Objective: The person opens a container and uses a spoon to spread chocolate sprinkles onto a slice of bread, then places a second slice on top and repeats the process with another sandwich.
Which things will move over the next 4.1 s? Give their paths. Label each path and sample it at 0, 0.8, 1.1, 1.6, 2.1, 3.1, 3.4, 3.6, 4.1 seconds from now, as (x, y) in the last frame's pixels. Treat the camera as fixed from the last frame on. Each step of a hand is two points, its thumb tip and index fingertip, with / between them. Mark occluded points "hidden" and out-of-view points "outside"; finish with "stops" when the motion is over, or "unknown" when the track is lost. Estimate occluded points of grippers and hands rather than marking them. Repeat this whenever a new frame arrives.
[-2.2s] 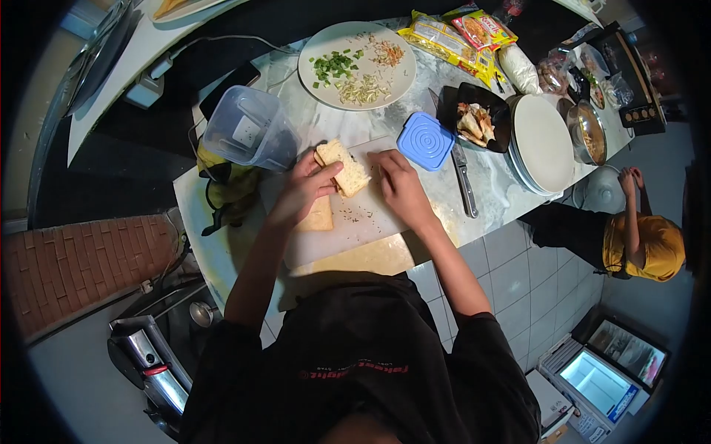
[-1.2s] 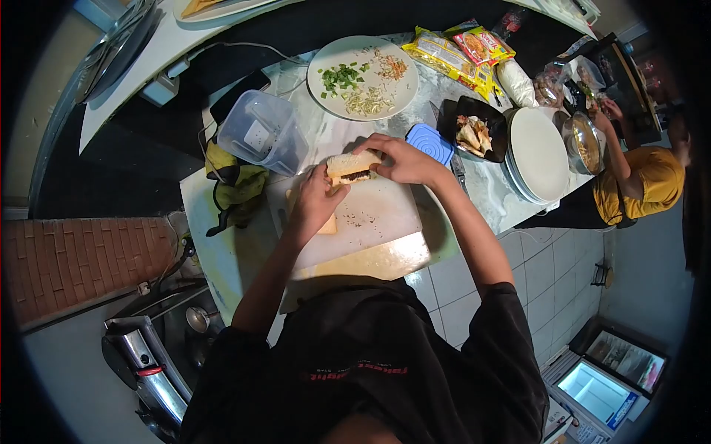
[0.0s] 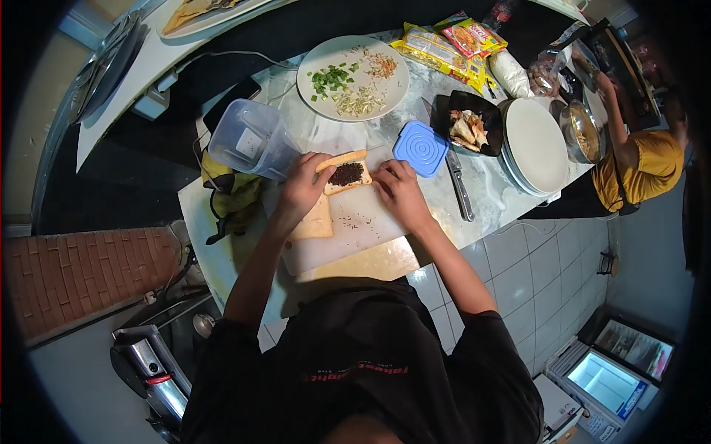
right hand: (377, 183)/(374, 173) (380, 173)/(382, 165) (361, 170)/(362, 164) (367, 185)/(369, 142) (384, 190)/(385, 182) (373, 175)/(376, 172) (381, 196)/(379, 187) (378, 193)/(377, 186) (364, 176)/(367, 169)

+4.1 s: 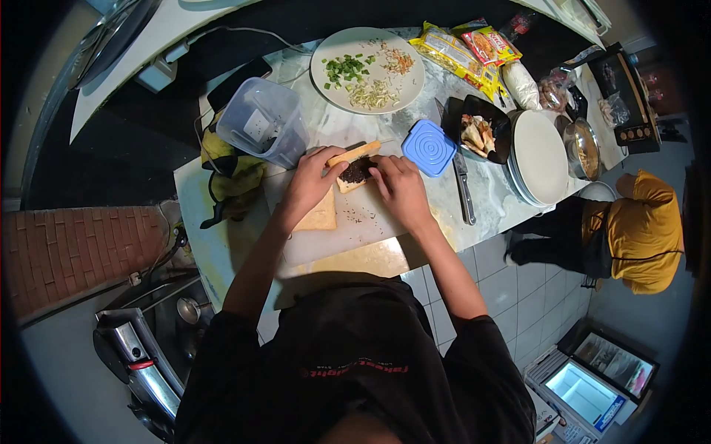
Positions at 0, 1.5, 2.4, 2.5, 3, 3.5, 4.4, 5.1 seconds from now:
right hand: (375, 171)/(377, 164) (384, 237)/(371, 219) (382, 235)/(376, 224) (382, 235)/(377, 226) (381, 214)/(378, 207) (378, 172)/(373, 165) (384, 218)/(383, 209) (374, 175)/(375, 170)

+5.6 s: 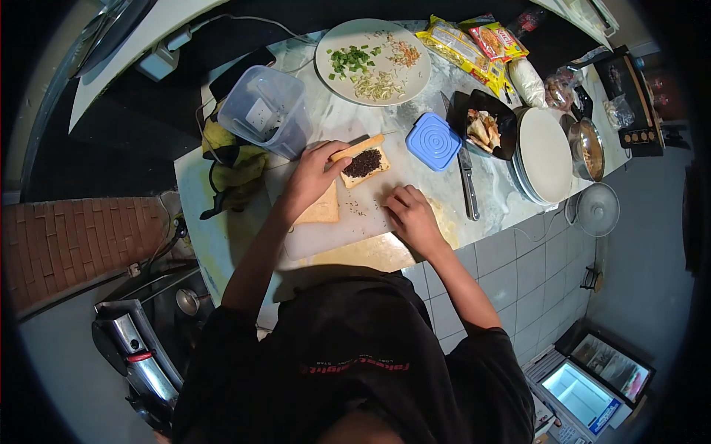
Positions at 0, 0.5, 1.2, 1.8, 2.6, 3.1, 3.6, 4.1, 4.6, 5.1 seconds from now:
folded bread slice with chocolate sprinkles: (362, 161) (361, 162) (364, 161) (366, 162) (366, 162) (365, 162) (369, 168) (365, 169) (366, 171) (367, 176)
left hand: (349, 157)/(346, 144) (349, 157)/(347, 144) (349, 156)/(347, 143) (349, 155)/(348, 143) (352, 154)/(349, 142) (348, 156)/(346, 144) (354, 166)/(356, 152) (354, 173)/(353, 157) (358, 185)/(352, 158) (357, 190)/(351, 164)
right hand: (389, 210)/(388, 202) (377, 183)/(381, 179) (371, 227)/(374, 206) (388, 270)/(383, 252) (352, 248)/(349, 216) (410, 240)/(419, 231) (399, 172)/(396, 158) (383, 166)/(385, 160) (384, 163)/(384, 149) (383, 177)/(388, 165)

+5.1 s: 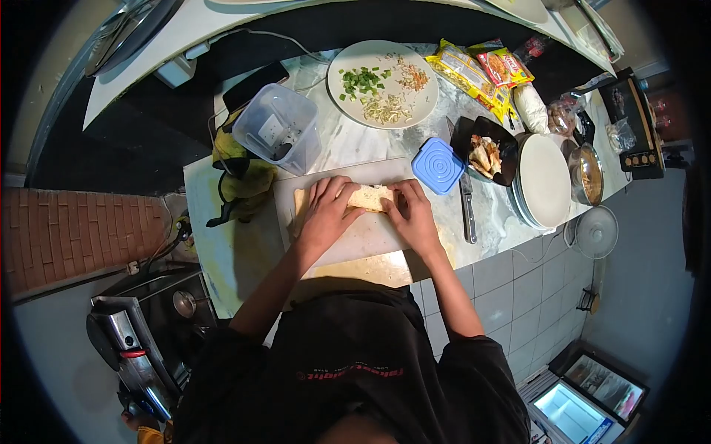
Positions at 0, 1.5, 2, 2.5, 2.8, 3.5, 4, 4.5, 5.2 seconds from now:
flat square bread slice: (304, 206) (304, 206) (304, 206) (304, 206) (304, 206) (304, 206) (304, 206) (304, 206) (318, 210)
left hand: (361, 210)/(357, 185) (360, 210)/(361, 184) (359, 212)/(365, 189) (366, 207)/(371, 191) (364, 208)/(369, 193) (363, 209)/(370, 193) (365, 203)/(375, 191) (370, 201)/(383, 182) (335, 231)/(325, 205)
right hand: (386, 199)/(392, 188) (380, 214)/(386, 195) (378, 217)/(379, 194) (378, 214)/(380, 194) (386, 211)/(384, 193) (415, 221)/(396, 201) (420, 253)/(408, 239) (397, 262)/(395, 242) (374, 223)/(380, 202)

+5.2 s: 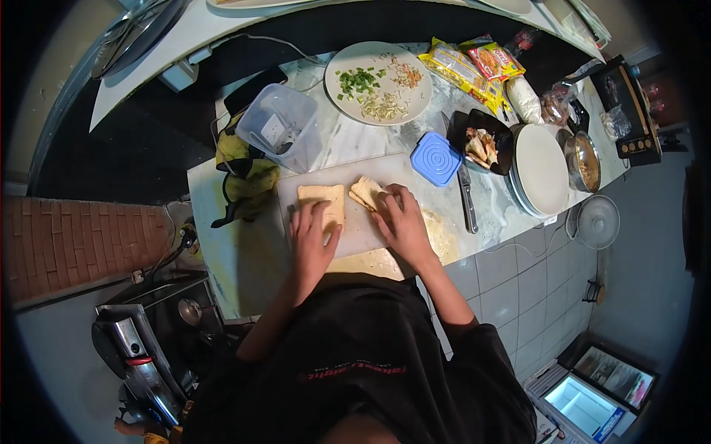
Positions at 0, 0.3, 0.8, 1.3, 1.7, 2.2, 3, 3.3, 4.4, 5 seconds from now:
clear plastic container: (280, 127) (280, 127) (280, 127) (280, 127) (280, 127) (280, 127) (335, 185) (311, 191) stops
metal spoon: hidden hidden hidden hidden hidden hidden (346, 185) hidden hidden (330, 191)
left hand: (338, 225)/(328, 200) (328, 226)/(302, 193) (327, 219)/(324, 211) (335, 219)/(333, 216) (308, 216)/(300, 202) (306, 158)/(242, 130) (343, 198)/(289, 161) (316, 194)/(285, 192) (319, 197)/(263, 185) (327, 207)/(288, 174)
right hand: (376, 216)/(381, 194) (374, 213)/(375, 185) (368, 214)/(371, 198) (348, 225)/(347, 213) (389, 194)/(391, 194) (410, 178)/(410, 175) (404, 218)/(399, 210) (340, 210)/(338, 198) (336, 201)/(334, 189) (342, 183)/(345, 189)

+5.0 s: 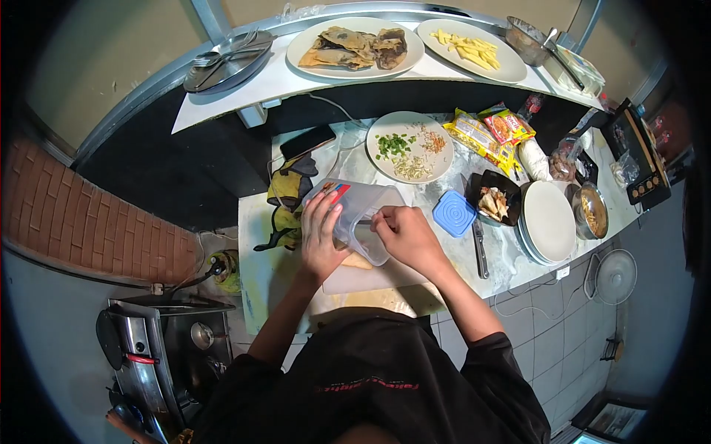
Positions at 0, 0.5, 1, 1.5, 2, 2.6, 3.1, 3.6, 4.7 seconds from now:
clear plastic container: (354, 219) (361, 211) (357, 199) (325, 169) stops
metal spoon: (367, 222) (373, 219) (388, 207) (398, 226) (379, 244) (374, 246) (374, 247) (377, 245) (395, 217)
left hand: (361, 238)/(338, 201) (360, 234)/(331, 191) (349, 224)/(329, 175) (343, 195)/(304, 167) (328, 202)/(297, 180) (341, 253)/(334, 242) (341, 253)/(335, 240) (341, 252)/(336, 239) (361, 267)/(344, 222)
right hand: (376, 215)/(378, 222) (402, 217)/(397, 226) (416, 212)/(409, 222) (431, 228)/(423, 240) (406, 249)/(401, 255) (397, 250)/(396, 259) (397, 257)/(398, 260) (396, 263)/(399, 263) (423, 229)/(420, 238)

